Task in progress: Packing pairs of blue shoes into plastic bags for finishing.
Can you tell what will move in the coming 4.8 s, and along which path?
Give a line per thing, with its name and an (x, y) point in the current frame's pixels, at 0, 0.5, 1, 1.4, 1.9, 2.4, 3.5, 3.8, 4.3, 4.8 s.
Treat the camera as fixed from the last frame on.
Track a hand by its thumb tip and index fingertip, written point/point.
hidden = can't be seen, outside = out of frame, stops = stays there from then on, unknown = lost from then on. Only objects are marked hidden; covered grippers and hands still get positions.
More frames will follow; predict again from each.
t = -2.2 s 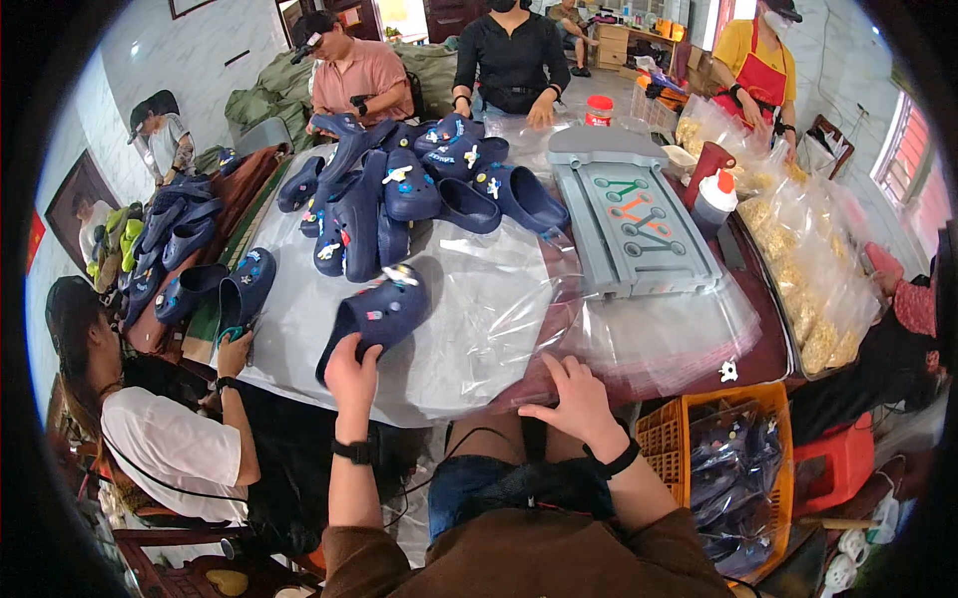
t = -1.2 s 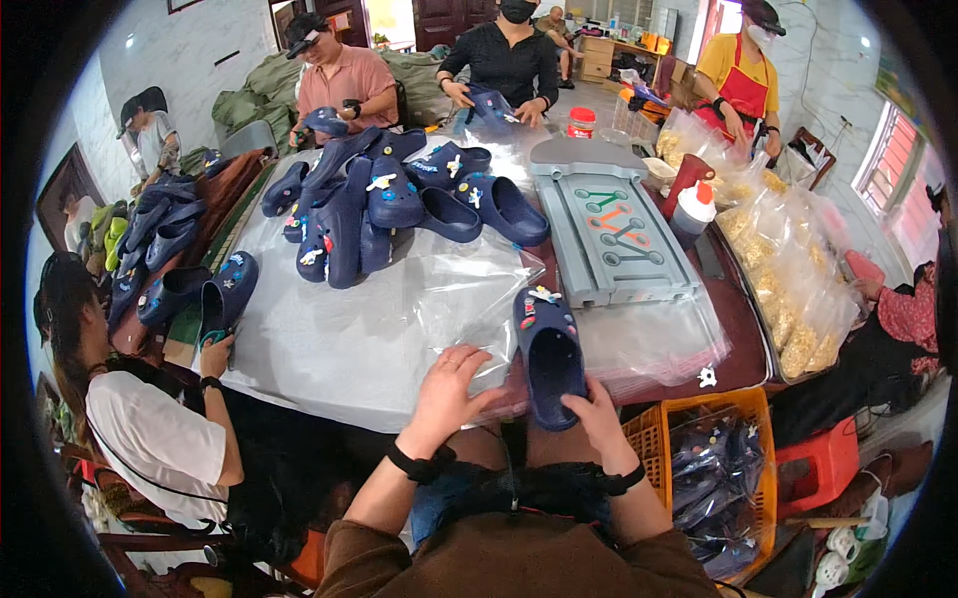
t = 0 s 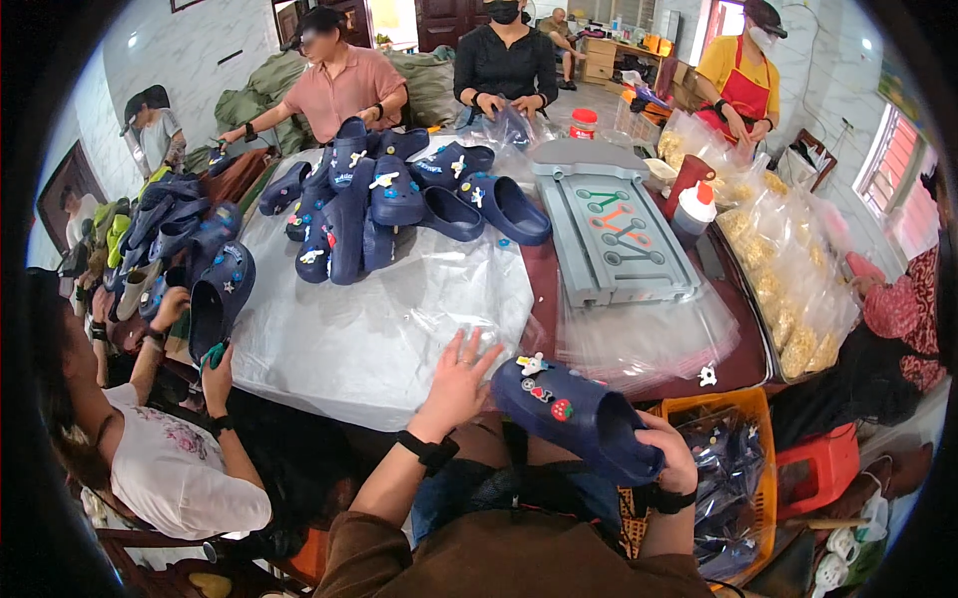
navy clog with charms: (576, 416) (563, 376) (552, 375) (559, 376) (551, 419) (548, 396) (517, 349) (487, 328) (513, 313) (511, 320)
clear plastic bag: (457, 306) (451, 311) (445, 318) (442, 318) (459, 315) (474, 305) (479, 307) (487, 313) (488, 316) (473, 332)
left hand: (490, 382)/(498, 345) (495, 399)/(506, 363) (498, 394)/(498, 358) (489, 382)/(494, 358) (471, 355)/(475, 346) (496, 361)/(504, 343) (526, 369)/(536, 349) (540, 396)/(557, 375) (510, 410)/(487, 346) (450, 355)/(422, 325)
right hand: (641, 436)/(622, 413) (608, 408)/(592, 394) (568, 449)/(593, 394) (587, 447)/(595, 418) (615, 484)/(619, 449) (582, 469)/(579, 443) (533, 441)/(547, 410) (514, 416)/(525, 388) (519, 378)/(536, 362) (518, 395)/(540, 372)

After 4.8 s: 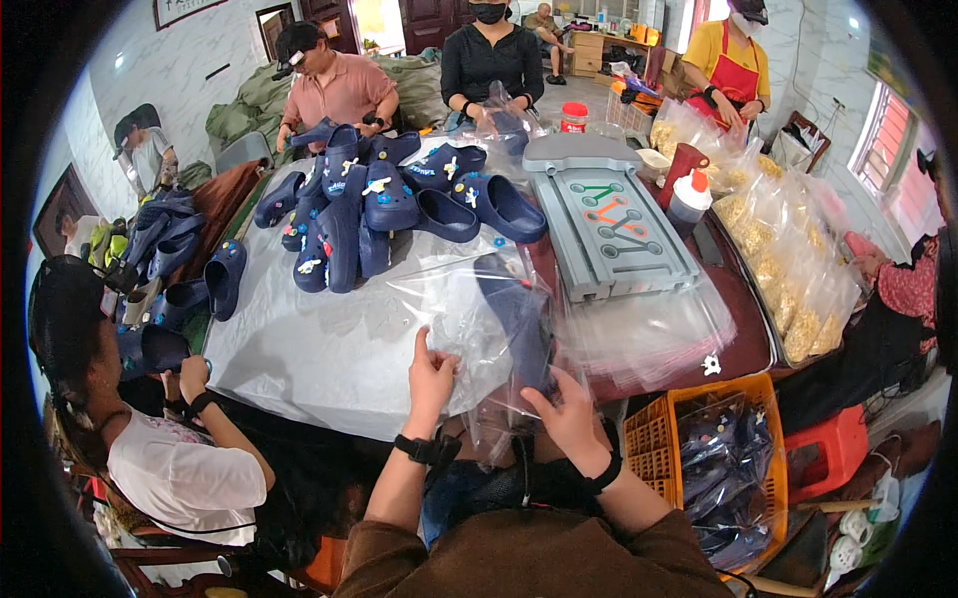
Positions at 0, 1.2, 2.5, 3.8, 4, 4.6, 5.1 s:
navy clog with charms: (513, 318) (538, 317) (538, 282) stops
navy clog with charms: (500, 205) (500, 205) (500, 205) (524, 191) (525, 241) (515, 316) (609, 355)
clear plastic bag: (476, 332) (503, 328) (493, 307) (488, 314) (487, 325) (457, 341) (481, 300)
left hand: (454, 356)/(425, 327) (525, 365)/(510, 302) (532, 415)/(515, 352) (536, 420)/(518, 359) (545, 409)/(531, 352) (545, 408)/(527, 355) (551, 390)/(549, 352)
right hand: (523, 393)/(544, 369) (538, 383)/(561, 372) (545, 414)/(554, 368) (564, 239)/(565, 227) (589, 330)/(589, 313) (575, 362)/(585, 347) (691, 390)/(687, 369)

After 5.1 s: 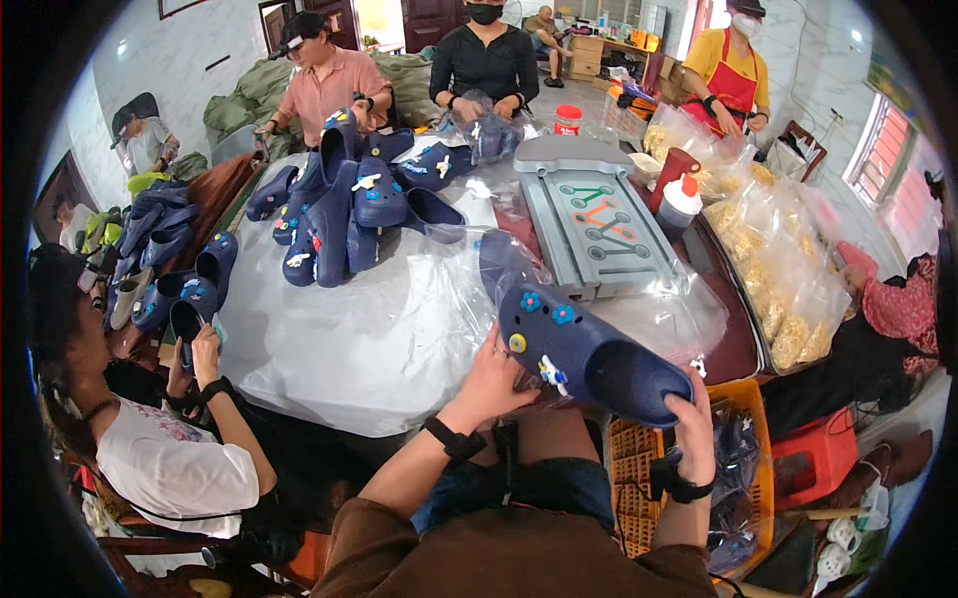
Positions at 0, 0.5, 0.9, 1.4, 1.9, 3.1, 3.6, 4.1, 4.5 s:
navy clog with charms: (506, 263) (506, 263) (506, 263) (507, 290) (505, 281) (477, 284) (499, 287) (514, 299) (517, 303)
navy clog with charms: (590, 356) (606, 414) (603, 386) (540, 373) (488, 328) (455, 306) (459, 303) (476, 311) (477, 315)
clear plastic bag: (464, 299) (476, 302) (471, 296) (466, 291) (466, 293) (444, 298) (473, 295) (490, 301) (494, 313)
left hand: (532, 390)/(531, 352) (499, 371)/(524, 318) (491, 363)/(492, 325) (487, 358)/(489, 335) (492, 359)/(493, 334) (473, 399)/(456, 358) (478, 414)/(443, 366) (493, 393)/(463, 351) (511, 397)/(486, 394)
right hand: (673, 392)/(669, 371) (687, 420)/(693, 398) (678, 413)/(687, 396) (603, 415)/(625, 394) (531, 385)/(556, 358) (491, 377)/(524, 339) (490, 377)/(532, 320) (502, 386)/(544, 322) (506, 404)/(550, 333)

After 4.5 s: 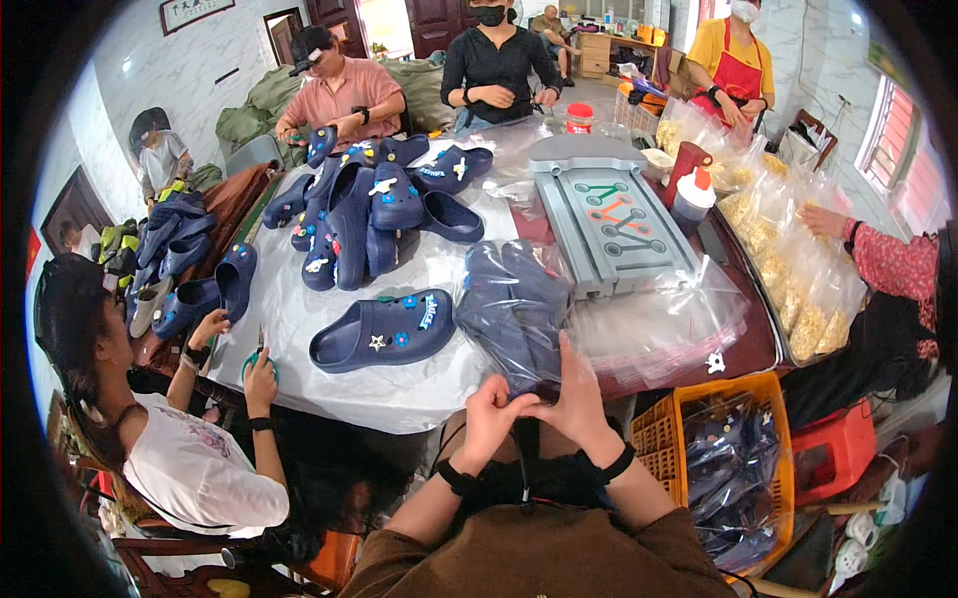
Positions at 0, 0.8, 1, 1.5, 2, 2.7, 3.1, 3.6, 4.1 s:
navy clog with charms: (534, 299) (533, 305) (531, 309) (534, 300) (530, 293) (541, 300) (539, 291) (544, 305) (623, 390)
navy clog with charms: (497, 314) (495, 323) (494, 321) (496, 310) (496, 305) (504, 309) (501, 302) (507, 312) (605, 382)
clear plastic bag: (513, 311) (511, 317) (510, 316) (517, 309) (515, 302) (522, 307) (520, 295) (525, 307) (659, 392)
left hand: (532, 395)/(507, 392) (528, 411)/(478, 361) (540, 406)/(495, 340) (538, 385)/(503, 327) (531, 380)/(495, 326) (535, 392)/(496, 332) (519, 403)/(489, 348) (462, 388)/(439, 362) (453, 386)/(436, 367)
right hand: (527, 401)/(569, 330) (537, 403)/(562, 358) (564, 404)/(578, 384) (570, 395)/(588, 367) (563, 365)/(577, 339) (577, 375)/(592, 344) (513, 370)/(558, 314) (535, 383)/(563, 328) (677, 441)/(677, 388)

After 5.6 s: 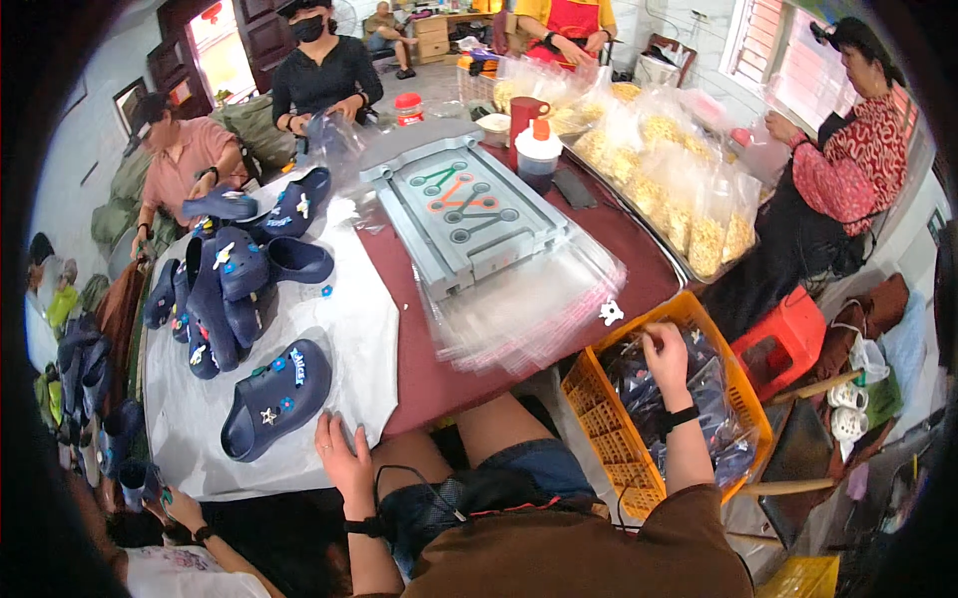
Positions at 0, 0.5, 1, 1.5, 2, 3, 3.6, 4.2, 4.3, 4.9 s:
clear plastic bag: hidden (529, 296) (536, 290) (377, 337) (346, 386) (373, 376) (370, 371) (342, 379) (344, 378) (330, 377)
left hand: (358, 431)/(336, 417) (363, 427)/(341, 414) (363, 427)/(342, 413) (373, 429)/(353, 412) (349, 428)/(346, 408) (353, 435)/(361, 431) (339, 433)/(352, 440) (313, 442)/(316, 435) (314, 442)/(314, 434) (317, 430)/(303, 421)
right hand: (647, 341)/(650, 337) (524, 305)/(530, 289) (563, 276)/(567, 276) (453, 386)/(455, 382) (372, 426)/(357, 401) (409, 419)/(407, 380) (437, 384)/(458, 353) (458, 366)/(457, 367) (455, 370)/(452, 377) (407, 440)/(398, 408)

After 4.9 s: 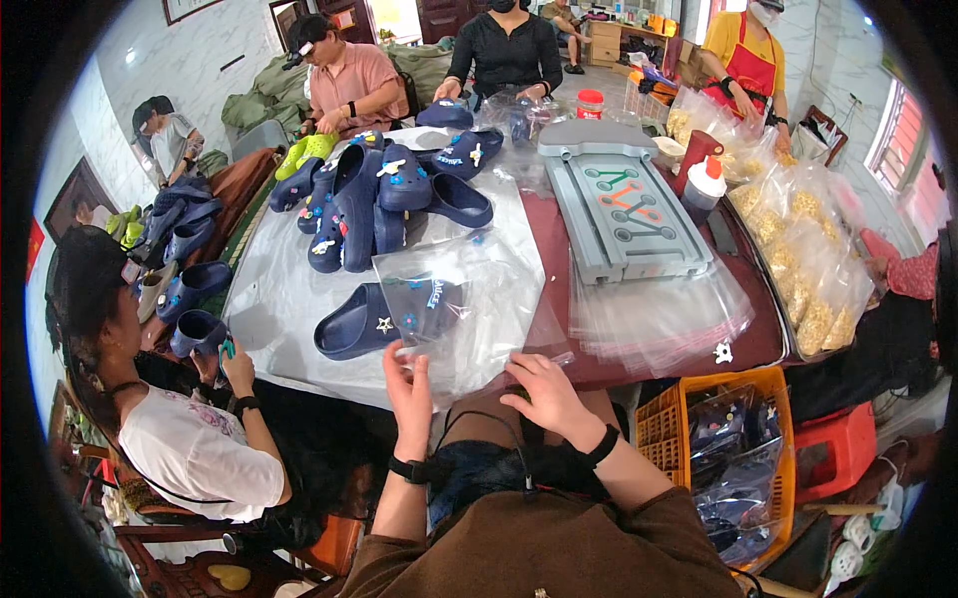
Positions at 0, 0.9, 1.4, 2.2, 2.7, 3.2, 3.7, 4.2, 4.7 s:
clear plastic bag: (461, 314) (479, 304) (473, 303) (478, 301) (480, 299) (488, 294) (475, 283) (480, 291) (483, 291)
navy clog with charms: (386, 317) (380, 320) (513, 310) (549, 307) (594, 305) (588, 379) (594, 364) (598, 381) (589, 366)
left hand: (421, 358)/(408, 345) (405, 339)/(380, 318) (525, 323)/(518, 312) (518, 376)/(511, 332) (505, 351)/(509, 333) (479, 328)/(481, 317) (477, 329)/(489, 306) (491, 350)/(502, 319) (493, 343)/(499, 310)
right hand: (505, 398)/(509, 366) (508, 361)/(548, 302) (531, 368)/(548, 329) (553, 387)/(565, 350) (676, 376)/(670, 345) (664, 435)/(655, 414) (686, 408)/(657, 396) (683, 413)/(659, 406) (658, 434)/(646, 417)

